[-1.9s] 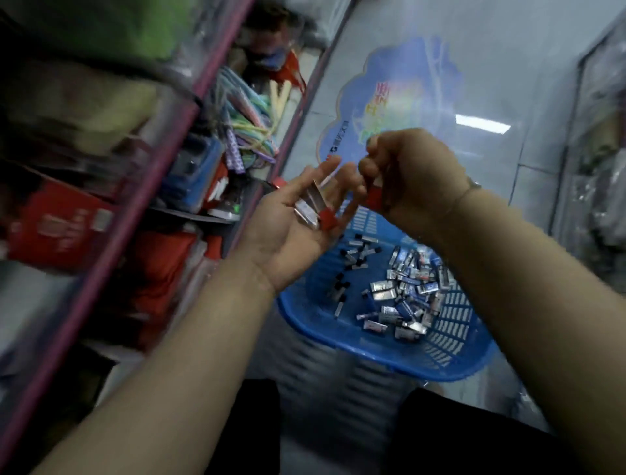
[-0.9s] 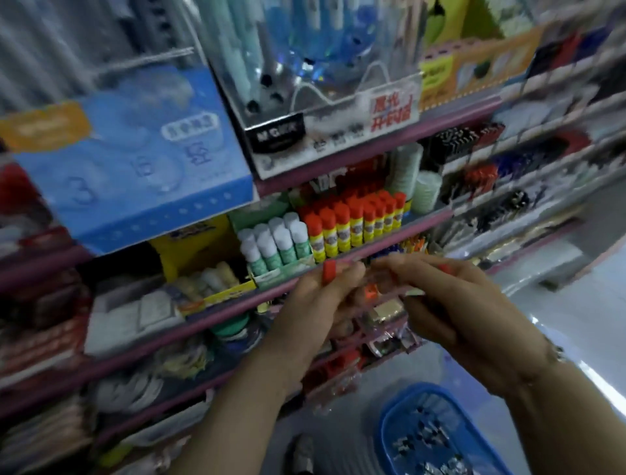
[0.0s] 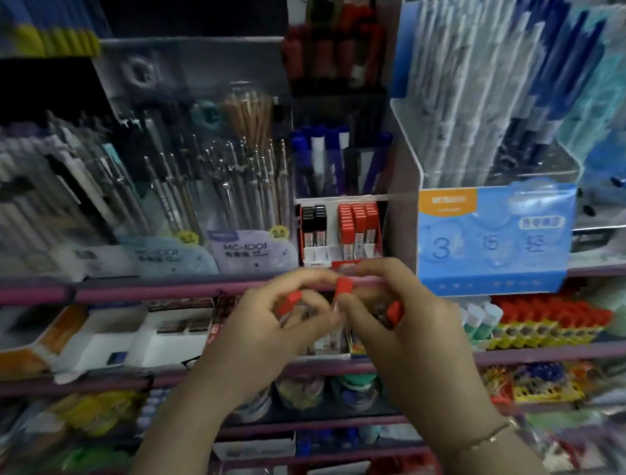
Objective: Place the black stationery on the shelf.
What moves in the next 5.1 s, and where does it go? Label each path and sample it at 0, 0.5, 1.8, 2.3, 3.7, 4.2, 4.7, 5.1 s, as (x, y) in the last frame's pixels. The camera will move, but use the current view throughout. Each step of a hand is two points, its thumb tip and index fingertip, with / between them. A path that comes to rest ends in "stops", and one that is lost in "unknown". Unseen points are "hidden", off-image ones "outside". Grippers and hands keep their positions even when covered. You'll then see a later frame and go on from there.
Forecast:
red-capped pencil lead case: (289, 305) (337, 224) hidden hidden hidden hidden hidden hidden
red-capped pencil lead case: (341, 292) (358, 239) (352, 242) (368, 235) hidden hidden hidden hidden
red-capped pencil lead case: (394, 312) (405, 317) (411, 306) (378, 314) (340, 270) (333, 270) (341, 232) (339, 215)
left hand: (347, 314)/(347, 280) (370, 238)/(366, 218) (369, 239)/(388, 222) (380, 237)/(372, 220) (348, 250)/(359, 239) (349, 232)/(368, 212) (350, 228)/(344, 220) (349, 216)/(341, 202)
right hand: (334, 302)/(348, 290) (356, 287)/(361, 264) (357, 273)/(342, 287) (364, 302)/(377, 240) (334, 310)/(346, 267) (361, 247)/(361, 248) (354, 247)/(363, 236) (356, 247)/(359, 242)

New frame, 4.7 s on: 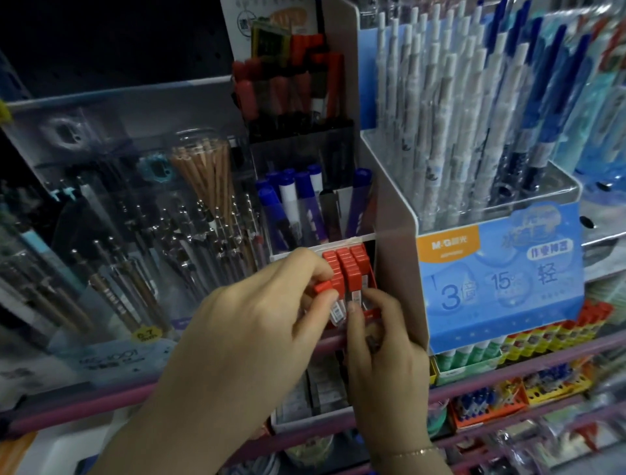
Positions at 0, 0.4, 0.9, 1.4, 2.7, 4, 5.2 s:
red-capped pencil lead case: (333, 303) (328, 283) (372, 262) (348, 243) (344, 292) hidden hidden
red-capped pencil lead case: hidden hidden hidden hidden hidden (337, 360) (345, 296)
left hand: (342, 296)/(333, 287) (340, 284)/(327, 266) (379, 247)/(377, 240) (353, 221)/(357, 214) (368, 280)/(368, 255) (314, 372)/(323, 357) (355, 280)/(366, 253)
right hand: (347, 304)/(354, 286) (349, 303)/(351, 294) (355, 349)/(360, 297) (345, 319)/(357, 276) (358, 312)/(358, 286) (348, 386)/(345, 339) (346, 341)/(354, 309)

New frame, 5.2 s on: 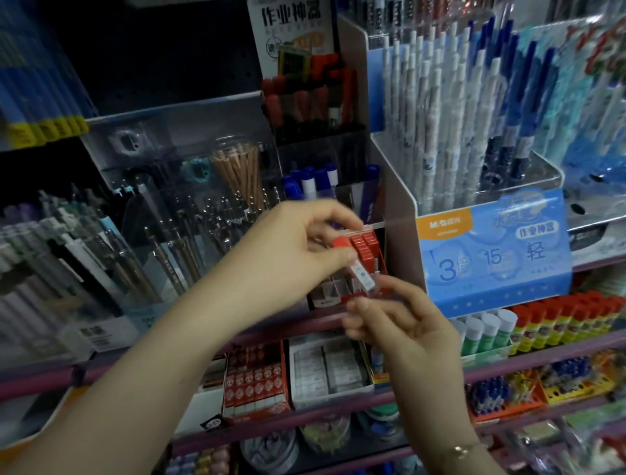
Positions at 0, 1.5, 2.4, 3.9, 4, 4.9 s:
red-capped pencil lead case: (355, 264) (372, 261) hidden hidden hidden hidden
left hand: (364, 252)/(372, 229) (374, 243)/(379, 235) outside unknown
right hand: (357, 304)/(364, 280) (406, 367)/(393, 315) outside unknown

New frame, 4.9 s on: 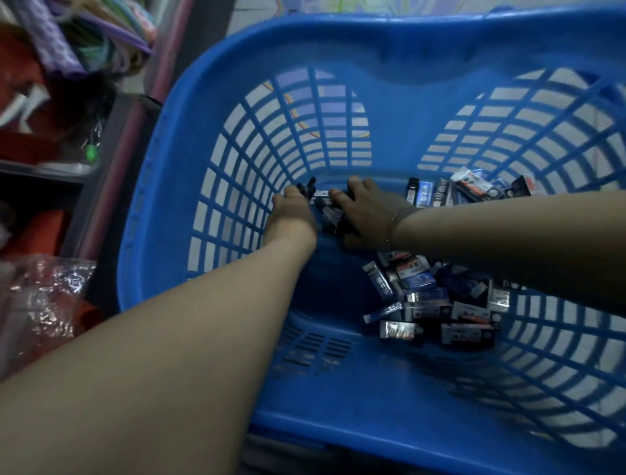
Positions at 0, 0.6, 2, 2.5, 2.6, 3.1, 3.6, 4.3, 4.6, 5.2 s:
bunch of black-capped lead cases: (304, 193) (314, 203) (343, 214) (342, 229) (342, 233) (334, 230) (182, 1) hidden hidden hidden
bunch of black lead cases and packs: (421, 191) (421, 191) hidden hidden hidden (367, 190) hidden hidden hidden hidden
left hand: (299, 214)/(285, 192) (311, 222)/(288, 187) (337, 227)/(324, 197) (327, 246)/(316, 226) (328, 241)/(318, 225) (325, 241)/(311, 224) outside/(272, 3) unknown
right hand: (339, 239)/(333, 184) (334, 214)/(331, 187) unknown

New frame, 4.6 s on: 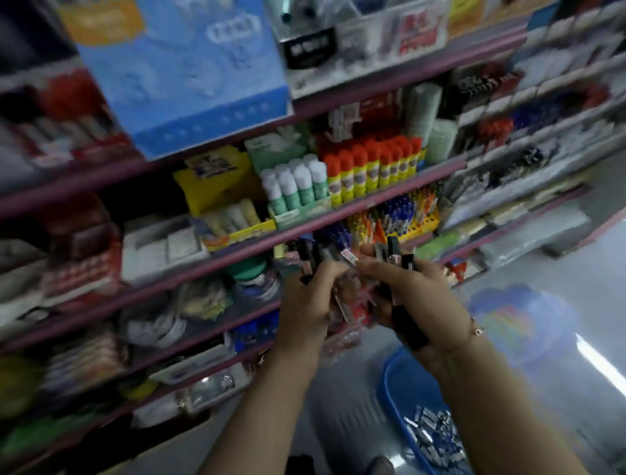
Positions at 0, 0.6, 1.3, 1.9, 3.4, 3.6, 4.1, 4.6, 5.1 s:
bunch of black-capped lead cases: (321, 269) (56, 314) (45, 275) (79, 258) outside outside (17, 223) (1, 219) outside
bunch of black lead cases and packs: (399, 282) (58, 327) (112, 274) (135, 252) (20, 40) (17, 47) (35, 58) outside outside
black-capped pencil lead case: hidden hidden (90, 258) (100, 221) (31, 88) (29, 96) (49, 105) outside hidden
black-capped pencil lead case: hidden hidden hidden hidden (0, 201) (3, 199) (48, 203) (38, 193) outside
left hand: (346, 262)/(350, 291) (61, 285)/(75, 291) (69, 270)/(77, 292) (99, 253)/(107, 268) outside/(18, 226) outside/(17, 224) (16, 225)/(64, 227) (26, 215)/(45, 223) outside
right hand: (356, 262)/(360, 265) (14, 323)/(10, 334) (74, 274)/(88, 273) (84, 242)/(108, 248) (25, 54)/(18, 35) (24, 64)/(13, 53) (37, 65)/(25, 40) outside outside

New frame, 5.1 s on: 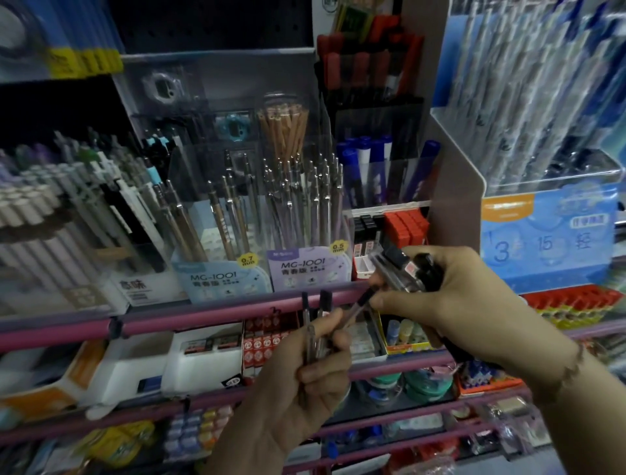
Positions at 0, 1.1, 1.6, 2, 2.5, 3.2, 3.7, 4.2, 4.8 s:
bunch of black-capped lead cases: (319, 328) (326, 318) (322, 312) (332, 299) (385, 284) (386, 279) (390, 284) (392, 286) (311, 221)
bunch of black lead cases and packs: (409, 271) (378, 191) (381, 186) (380, 182) (383, 183) (372, 190) (374, 193) (372, 201) (408, 225)
black-capped pencil lead case: (356, 309) (377, 229) (375, 229) (375, 227) (375, 230) (375, 229) (378, 231) (377, 236) hidden
left hand: (343, 312)/(351, 332) (350, 314)/(364, 330) (338, 300)/(362, 310) (357, 295)/(372, 302) (392, 291)/(379, 239) (389, 293)/(381, 250) (393, 302)/(376, 266) (399, 298)/(382, 245) (350, 203)/(362, 222)
right hand: (366, 300)/(382, 302) (377, 203)/(379, 195) (376, 204)/(380, 193) (375, 202)/(375, 185) (376, 207)/(377, 193) (379, 203)/(378, 187) (388, 215)/(395, 203) (378, 203)/(372, 185) (349, 245)/(367, 257)

